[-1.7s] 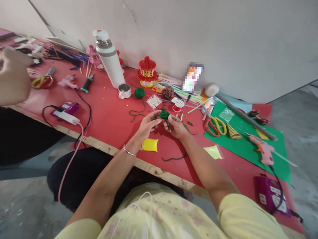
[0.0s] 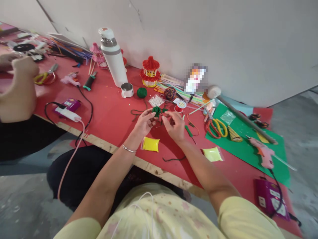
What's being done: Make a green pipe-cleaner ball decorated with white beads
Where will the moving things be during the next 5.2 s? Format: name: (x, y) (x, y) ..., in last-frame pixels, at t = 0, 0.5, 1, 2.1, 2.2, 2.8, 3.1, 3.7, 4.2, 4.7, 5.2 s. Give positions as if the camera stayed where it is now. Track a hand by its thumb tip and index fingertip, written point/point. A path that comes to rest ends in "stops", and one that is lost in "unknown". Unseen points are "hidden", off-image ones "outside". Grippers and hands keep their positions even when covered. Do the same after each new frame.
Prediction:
small green yarn bundle: (157, 111) (154, 112) (149, 108) (149, 109) (149, 109) (150, 110) (154, 112) (154, 111) (154, 111) (156, 112) (156, 113)
left hand: (156, 114)/(153, 110) (155, 112)/(153, 110) (147, 110)/(148, 104) (145, 106)/(146, 111) (145, 106)/(146, 111) (146, 106)/(149, 112) (149, 108)/(154, 109) (150, 110)/(153, 108) (149, 110)/(152, 109) (152, 112)/(155, 108) (153, 112)/(156, 111)
right hand: (164, 117)/(164, 115) (159, 117)/(157, 114) (161, 119)/(164, 127) (172, 129)/(169, 129) (171, 128)/(168, 126) (169, 132)/(166, 132) (164, 123)/(162, 123) (168, 122)/(163, 122) stops

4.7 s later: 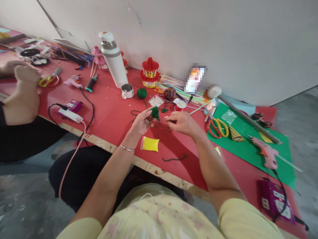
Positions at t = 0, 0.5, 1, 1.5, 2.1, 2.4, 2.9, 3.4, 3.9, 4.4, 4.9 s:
thin metal needle: (162, 119) (161, 118) (161, 118) (163, 119) (165, 116) (160, 120) (151, 127) (141, 135) hidden hidden hidden
left hand: (151, 112)/(154, 108) (152, 112)/(155, 111) (152, 113)/(157, 111) (153, 115)/(158, 111) (158, 117)/(160, 111) (161, 118)/(160, 112) (158, 116)/(157, 111) (157, 119)/(157, 111) stops
right hand: (169, 122)/(164, 122) (168, 120)/(163, 121) (168, 121)/(163, 123) (168, 121)/(163, 122) (167, 117)/(162, 112) (162, 118)/(160, 117) (153, 131)/(147, 132) (148, 136)/(145, 134) (154, 128)/(153, 127) (162, 117)/(161, 117) (163, 118)/(162, 118)

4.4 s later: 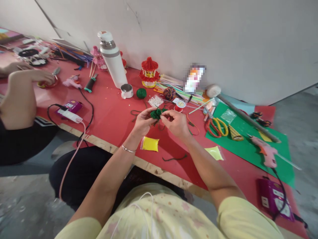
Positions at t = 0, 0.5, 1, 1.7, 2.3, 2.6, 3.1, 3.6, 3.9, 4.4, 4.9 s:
small green yarn bundle: (156, 114) (156, 115) (152, 112) (154, 114) (149, 111) (148, 111) (147, 110) (151, 112) (155, 115) stops
dark green yarn strand: hidden hidden (159, 124) (156, 123) (153, 122) (152, 131) (162, 150) (160, 121) (161, 122) (162, 124) hidden
thin metal needle: hidden hidden hidden hidden hidden hidden hidden (186, 120) (166, 116) (162, 113) (160, 119)
left hand: (158, 119)/(155, 109) (158, 119)/(156, 110) (153, 116)/(150, 106) (156, 118)/(150, 111) (151, 115)/(148, 106) (150, 115)/(148, 106) (150, 114)/(147, 105) (153, 115)/(153, 107) (157, 117)/(157, 110) (158, 118)/(157, 113) (156, 117)/(155, 111)
right hand: (162, 117)/(161, 117) (162, 118)/(161, 118) (158, 153)/(154, 155) (156, 121)/(156, 120) (152, 130)/(160, 139) (153, 150)/(164, 152) (172, 168)/(178, 169) (189, 122)/(190, 125) (172, 117)/(170, 112) (163, 116)/(163, 118) (162, 120)/(161, 123)

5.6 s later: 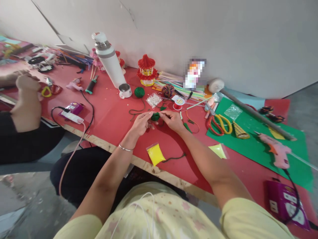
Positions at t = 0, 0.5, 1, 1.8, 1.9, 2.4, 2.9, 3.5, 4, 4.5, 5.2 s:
small green yarn bundle: (156, 117) (151, 117) (151, 117) (148, 115) (149, 116) (147, 117) (152, 116) (151, 113) (149, 114) (147, 123) (147, 123)
dark green yarn strand: hidden hidden hidden hidden hidden hidden hidden (160, 123) (160, 123) (160, 123) (159, 135)
left hand: (153, 113)/(156, 113) (155, 118)/(154, 113) (158, 119)/(158, 114) (156, 117)/(155, 113) (156, 118)/(155, 114) (158, 119)/(155, 112) (158, 116)/(155, 114) (152, 111)/(152, 110) (148, 110)/(148, 109) unknown
right hand: (160, 114)/(158, 113) (162, 113)/(161, 110) (159, 117)/(158, 112) (157, 119)/(156, 113) (157, 119)/(157, 114) (159, 114)/(157, 113) (160, 113)/(160, 115) (164, 111)/(162, 108) (156, 120)/(154, 114) (161, 116)/(159, 111) (169, 132)/(166, 133)

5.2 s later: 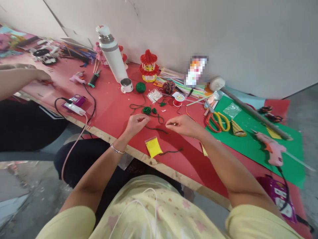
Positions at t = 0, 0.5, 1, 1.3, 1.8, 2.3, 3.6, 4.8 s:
small green yarn bundle: (148, 110) (148, 110) (148, 110) (148, 110) (148, 110) (148, 110) (152, 115) (150, 110)
dark green yarn strand: (158, 129) (154, 130) (150, 126) (146, 121) (149, 121) (145, 117) (149, 112) (144, 130)
left hand: (149, 121)/(149, 121) (147, 120)/(146, 120) (148, 121)/(148, 121) (145, 116)/(147, 113) (149, 115)/(145, 118) (138, 120)/(139, 122) (141, 114)/(140, 118) (156, 112)/(153, 112)
right hand: (167, 126)/(165, 127) (155, 115)/(157, 116) (146, 114)/(148, 118) (145, 108)/(148, 113) (150, 118)/(147, 113) (155, 113)/(154, 113) (170, 100)/(169, 101) (160, 116)/(159, 112)

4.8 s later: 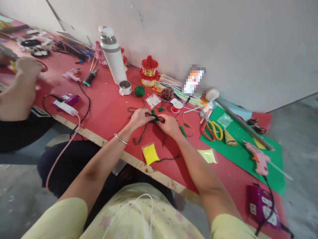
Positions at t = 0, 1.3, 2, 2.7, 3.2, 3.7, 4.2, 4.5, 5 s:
small green yarn bundle: (154, 118) (148, 111) (153, 112) (158, 123) (162, 115) (161, 131) stops
dark green yarn strand: (142, 135) (151, 133) (151, 132) (151, 133) (152, 132) (152, 126) stops
left hand: (155, 117)/(152, 116) (147, 108)/(151, 109) (152, 112)/(154, 109) (157, 124)/(160, 117) (157, 123)/(160, 116) (154, 120)/(157, 116) (147, 113)/(149, 110) (150, 110)/(151, 108) (153, 113)/(154, 109)
right hand: (158, 122)/(157, 117) (156, 118)/(156, 117) (154, 117)/(156, 109) (162, 118)/(160, 115) (159, 119)/(161, 111) (160, 132)/(159, 125) (164, 123)/(163, 120) (160, 113)/(160, 111) (162, 113)/(160, 111)

